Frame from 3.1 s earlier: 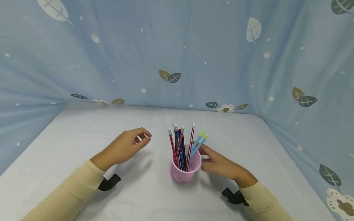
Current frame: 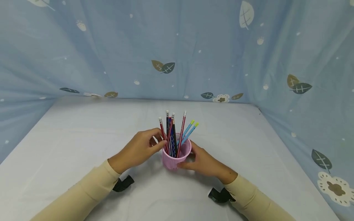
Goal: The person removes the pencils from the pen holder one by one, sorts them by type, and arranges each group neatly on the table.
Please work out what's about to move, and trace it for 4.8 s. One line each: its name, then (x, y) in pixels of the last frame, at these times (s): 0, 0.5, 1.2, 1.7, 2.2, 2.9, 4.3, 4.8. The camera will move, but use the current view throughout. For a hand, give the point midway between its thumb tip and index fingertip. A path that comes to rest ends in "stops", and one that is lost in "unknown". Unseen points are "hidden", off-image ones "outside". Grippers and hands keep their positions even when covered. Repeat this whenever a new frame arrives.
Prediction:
red striped pencil: (164, 138) (165, 138) (164, 138) (164, 136) (162, 134) (161, 132) (145, 127) (147, 134)
left hand: (163, 145) (164, 145) (164, 143) (164, 140) (163, 138) (161, 134) (147, 120) (148, 128)

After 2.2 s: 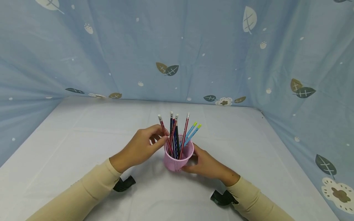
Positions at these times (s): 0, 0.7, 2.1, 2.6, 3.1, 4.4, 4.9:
red striped pencil: (165, 135) (165, 134) (149, 128) (151, 136) (149, 140) (143, 149) (143, 148)
left hand: (166, 139) (164, 135) (150, 121) (151, 129) (149, 132) (147, 140) (146, 136)

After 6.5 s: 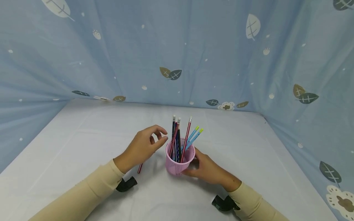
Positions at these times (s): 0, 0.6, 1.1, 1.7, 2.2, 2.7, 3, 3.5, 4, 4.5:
dark blue pencil: (173, 136) (173, 136) (173, 136) (174, 137) (173, 138) (173, 138) (173, 137) (170, 138) (169, 137) (165, 131)
left hand: (165, 138) (170, 141) (171, 144) (172, 144) (171, 145) (171, 146) (170, 145) (169, 144) (168, 142) (165, 135)

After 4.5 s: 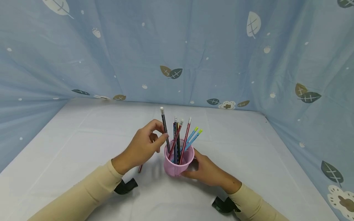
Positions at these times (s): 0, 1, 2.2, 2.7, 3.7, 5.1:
dark blue pencil: (165, 130) (150, 117) (150, 129) (148, 133) (147, 144) (145, 150)
left hand: (165, 135) (149, 121) (149, 123) (148, 128) (147, 139) (146, 144)

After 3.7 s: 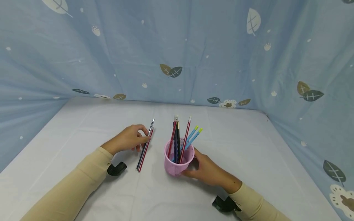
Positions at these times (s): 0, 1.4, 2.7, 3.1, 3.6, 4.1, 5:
dark blue pencil: (145, 144) (144, 149) (141, 156) stops
left hand: (147, 139) (146, 143) (155, 131) (164, 134) (171, 140) (172, 143) (171, 143)

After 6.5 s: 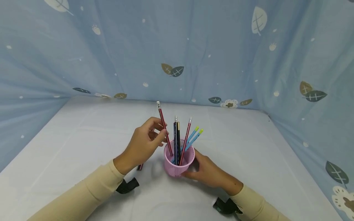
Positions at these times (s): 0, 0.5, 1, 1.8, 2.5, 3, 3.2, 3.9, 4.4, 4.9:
red striped pencil: (165, 129) (157, 122) (152, 121) (147, 128) (142, 136) (143, 141) (143, 142) (143, 145) stops
left hand: (165, 129) (156, 120) (151, 117) (147, 123) (142, 130) (143, 134) (144, 135) (144, 138) stops

